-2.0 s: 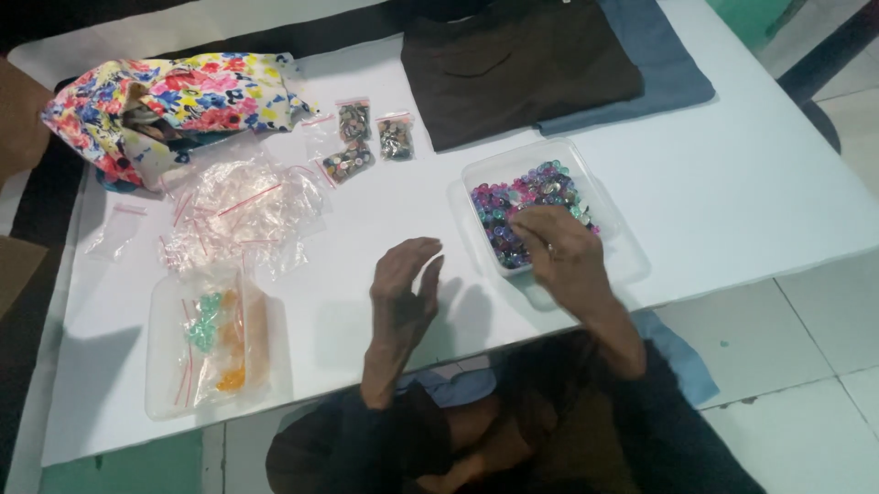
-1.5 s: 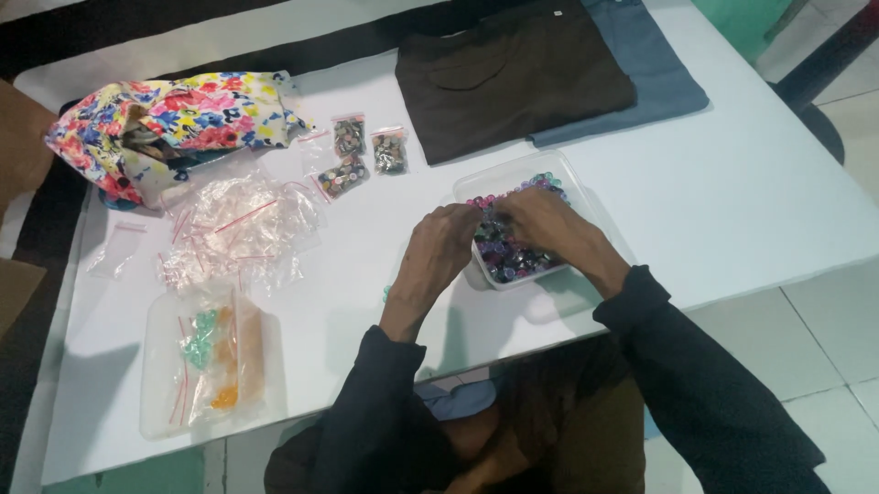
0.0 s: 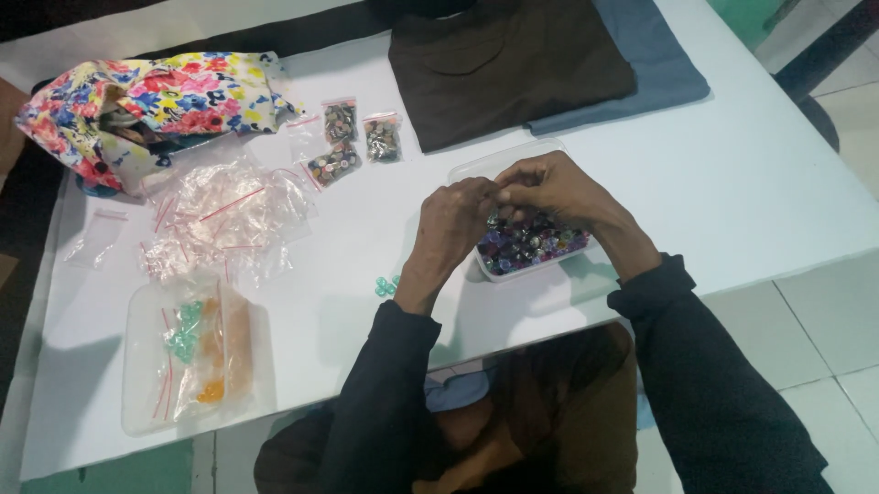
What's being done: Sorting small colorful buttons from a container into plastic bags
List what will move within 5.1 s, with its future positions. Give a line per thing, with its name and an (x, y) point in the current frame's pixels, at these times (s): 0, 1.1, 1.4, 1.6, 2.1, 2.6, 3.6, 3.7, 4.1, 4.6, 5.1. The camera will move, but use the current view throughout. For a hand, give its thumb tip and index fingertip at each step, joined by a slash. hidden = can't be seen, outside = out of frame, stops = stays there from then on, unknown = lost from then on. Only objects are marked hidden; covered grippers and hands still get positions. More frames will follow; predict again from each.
left hand: (489, 199)/(498, 192) (478, 191)/(472, 180) (476, 192)/(472, 179) (487, 204)/(490, 186) (474, 217)/(465, 202) (376, 317)/(370, 308) (376, 315)/(366, 304) (387, 304)/(384, 294) (484, 209)/(493, 212) (473, 204)/(485, 197) (479, 206)/(482, 204)
right hand: (499, 200)/(491, 187) (496, 222)/(488, 217) (495, 206)/(483, 199) (502, 190)/(492, 184) (474, 207)/(470, 191) (398, 314)/(392, 303) (388, 316)/(387, 305) (406, 326)/(404, 317) (509, 213)/(509, 208) (505, 202)/(495, 183) (487, 208)/(480, 185)

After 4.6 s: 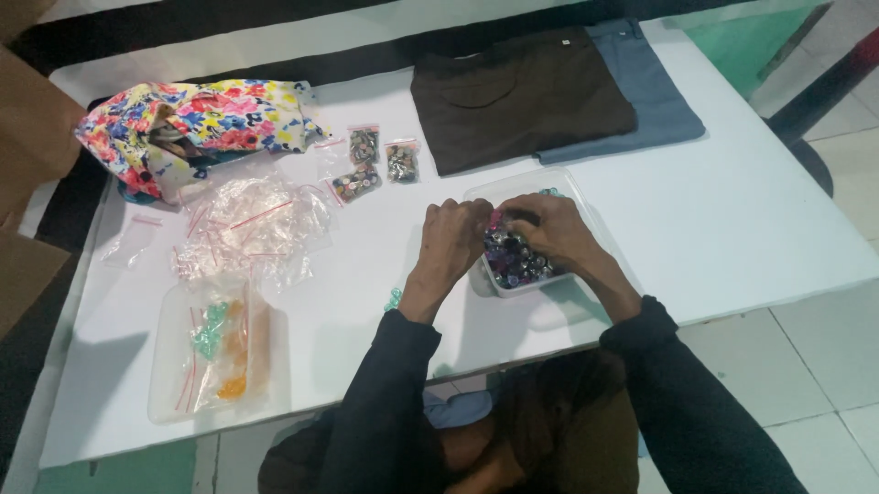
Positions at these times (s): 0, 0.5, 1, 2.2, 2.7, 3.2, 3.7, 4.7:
small clear zip bag: (290, 270) (290, 270) (290, 270) (290, 270) (288, 282) (295, 280) (302, 287) (363, 323)
left hand: (480, 224)/(491, 219) (485, 225)/(488, 223) (378, 328)/(359, 294) (293, 323)/(290, 299) (274, 325)/(263, 300) (274, 311)/(264, 291) (248, 313)/(258, 290) (347, 319)/(345, 321)
right hand: (509, 224)/(500, 206) (492, 227)/(486, 206) (412, 322)/(413, 307) (345, 329)/(330, 320) (298, 281)/(294, 281) (295, 269)/(290, 269) (313, 290)/(307, 290) (348, 347)/(343, 328)

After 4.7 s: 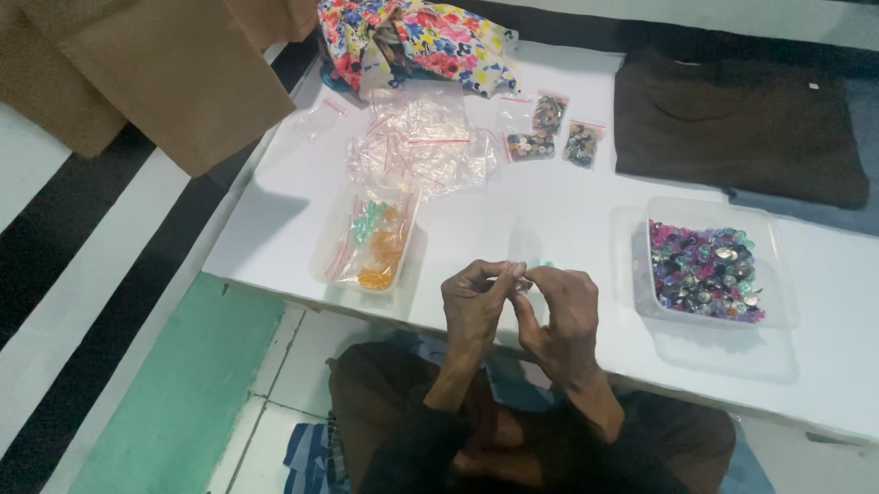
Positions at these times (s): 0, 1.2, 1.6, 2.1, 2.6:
small clear zip bag: (522, 276) (524, 279) (514, 266) (512, 262) (537, 281)
left hand: (527, 265)/(520, 267) (521, 279)/(523, 274) (517, 274)/(522, 271) (504, 277)/(515, 263) (532, 306)/(553, 280)
right hand: (512, 291)/(523, 271) (527, 294)/(529, 270) (525, 290)/(525, 263) (527, 297)/(507, 282) (566, 303)/(549, 283)

